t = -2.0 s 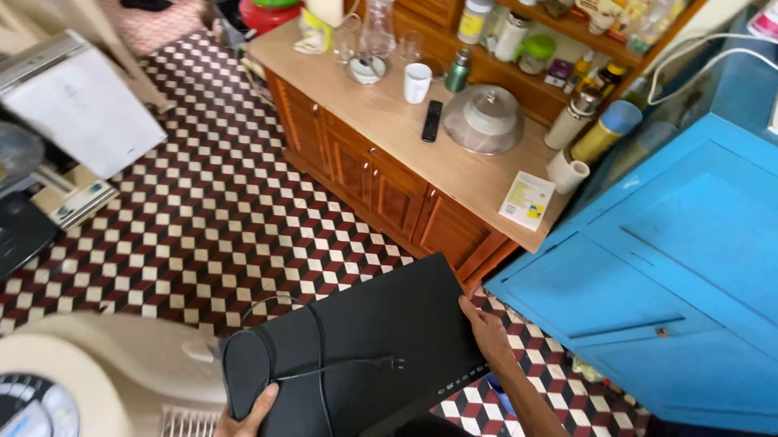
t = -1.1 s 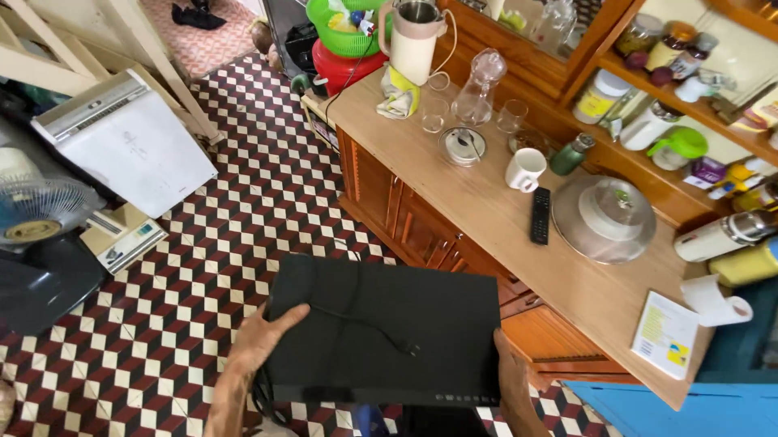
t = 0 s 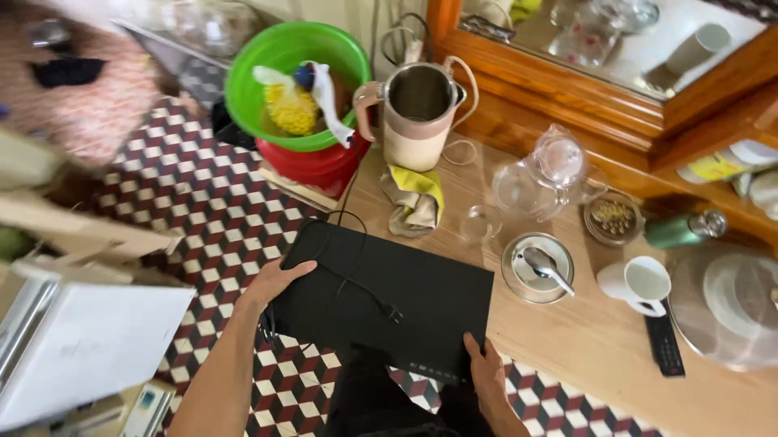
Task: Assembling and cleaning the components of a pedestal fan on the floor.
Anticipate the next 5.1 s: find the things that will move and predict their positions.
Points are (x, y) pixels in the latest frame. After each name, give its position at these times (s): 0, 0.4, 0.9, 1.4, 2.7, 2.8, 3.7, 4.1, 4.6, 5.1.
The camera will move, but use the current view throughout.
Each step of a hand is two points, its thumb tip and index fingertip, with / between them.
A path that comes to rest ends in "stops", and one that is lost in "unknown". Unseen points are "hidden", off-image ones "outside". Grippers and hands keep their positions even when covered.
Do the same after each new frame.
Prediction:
flat black appliance with power cord: (383, 301) (384, 291) (380, 265) (493, 264) hidden hidden hidden hidden hidden hidden
left hand: (314, 267)/(302, 265) (319, 254)/(307, 254) (321, 223)/(307, 229) (446, 223)/(435, 211) outside outside outside outside outside outside
right hand: (468, 334)/(473, 333) (465, 329)/(472, 326) (454, 306)/(460, 304) (572, 333)/(584, 339) outside outside outside outside outside outside

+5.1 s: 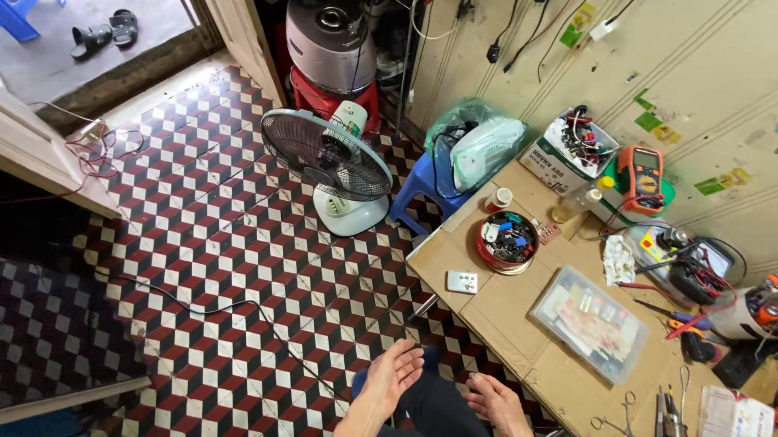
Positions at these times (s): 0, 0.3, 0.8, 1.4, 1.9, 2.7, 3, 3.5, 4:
pale green electric fan: (340, 164) (340, 164) (340, 164) (346, 158) (342, 160) (341, 156) (341, 148) stops
round wire front fan grille: (322, 159) (322, 159) (322, 159) (328, 152) (324, 155) (325, 151) (323, 145) stops
left hand: (402, 339)/(414, 343) (397, 291)/(406, 293) (330, 216)/(333, 214) (314, 146)/(315, 125) (312, 153)/(312, 134) (312, 147)/(311, 134) (312, 142)/(311, 127) (254, 285)/(239, 268) (261, 264)/(247, 262)
right hand: (478, 375)/(471, 375) (471, 313)/(463, 316) (458, 285)/(451, 294) (386, 222)/(388, 230) (362, 210)/(366, 219) (369, 213)/(371, 222) (364, 199)/(364, 207) (355, 119)/(352, 124) (363, 121)/(360, 124)

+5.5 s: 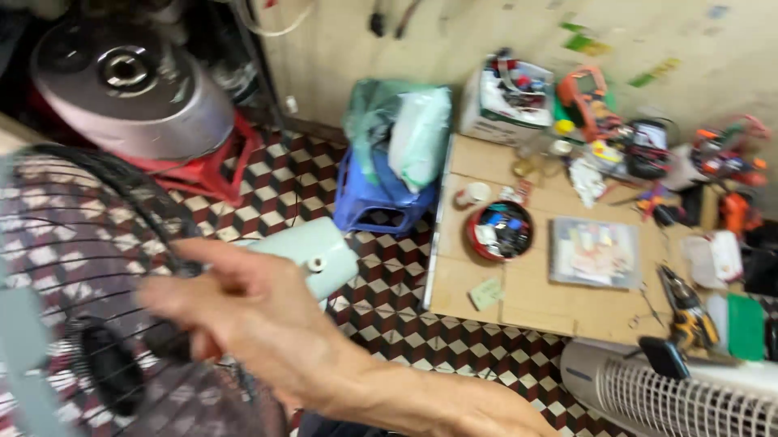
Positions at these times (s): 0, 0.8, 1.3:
pale green electric fan: (207, 303) (648, 331) (658, 319)
round wire front fan grille: (30, 352) outside outside
left hand: (299, 371)/(314, 355) (497, 354)/(517, 308) (642, 350)/(615, 317)
right hand: (170, 291)/(186, 253) outside outside

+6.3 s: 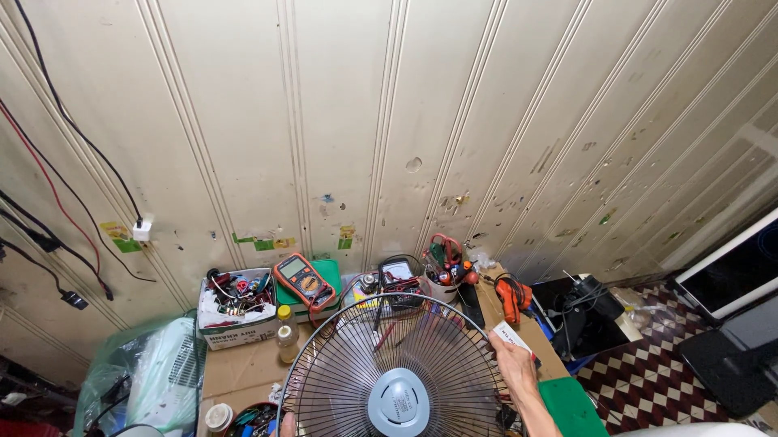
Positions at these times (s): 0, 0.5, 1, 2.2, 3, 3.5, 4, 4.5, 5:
pale green electric fan: (383, 407) (384, 411) (395, 417) (394, 430) (396, 414) (394, 409) (394, 412) (392, 406) (387, 407)
round wire front fan grille: (399, 402) (403, 399) (416, 407) (413, 418) (412, 410) (413, 406) (416, 404) (410, 401) (407, 404)
right hand: (492, 334)/(493, 345) (493, 331)/(494, 343) (503, 334)/(504, 345) (499, 331)/(499, 350) (500, 326)/(503, 342) (499, 325)/(506, 338) (494, 321)/(504, 341) (488, 319)/(497, 338) (487, 318)/(497, 343)

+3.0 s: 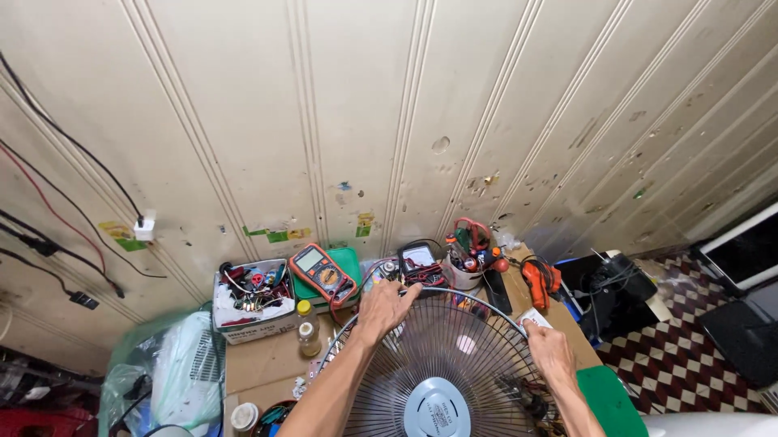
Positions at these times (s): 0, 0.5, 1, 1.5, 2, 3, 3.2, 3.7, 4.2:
right hand: (529, 321)/(530, 337) (527, 320)/(532, 331) (522, 316)/(531, 335) (516, 314)/(524, 332) (516, 314)/(525, 339) (472, 286)/(481, 301) (460, 285)/(469, 298) (438, 280)/(456, 297) (440, 277)/(451, 292)

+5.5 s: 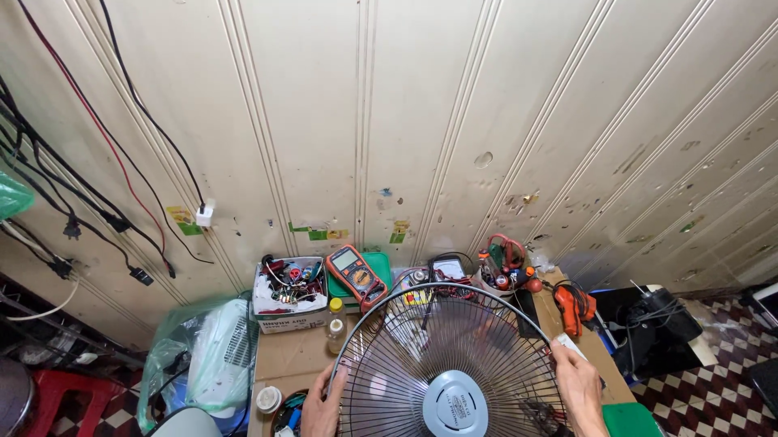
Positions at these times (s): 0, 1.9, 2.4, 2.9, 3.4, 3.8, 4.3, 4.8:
pale green electric fan: (432, 413) outside stops
round wire front fan grille: (455, 404) (450, 409) (449, 406) (442, 399) (432, 387) (428, 381) (413, 385) (403, 375)
left hand: (342, 370)/(339, 364) (337, 376)/(331, 363) (341, 376)/(335, 365) (313, 375)/(329, 366) (292, 379)/(319, 367) (287, 385)/(324, 370) (286, 383)/(324, 371) (276, 386)/(325, 379)
right hand: (556, 344)/(554, 351) outside unknown

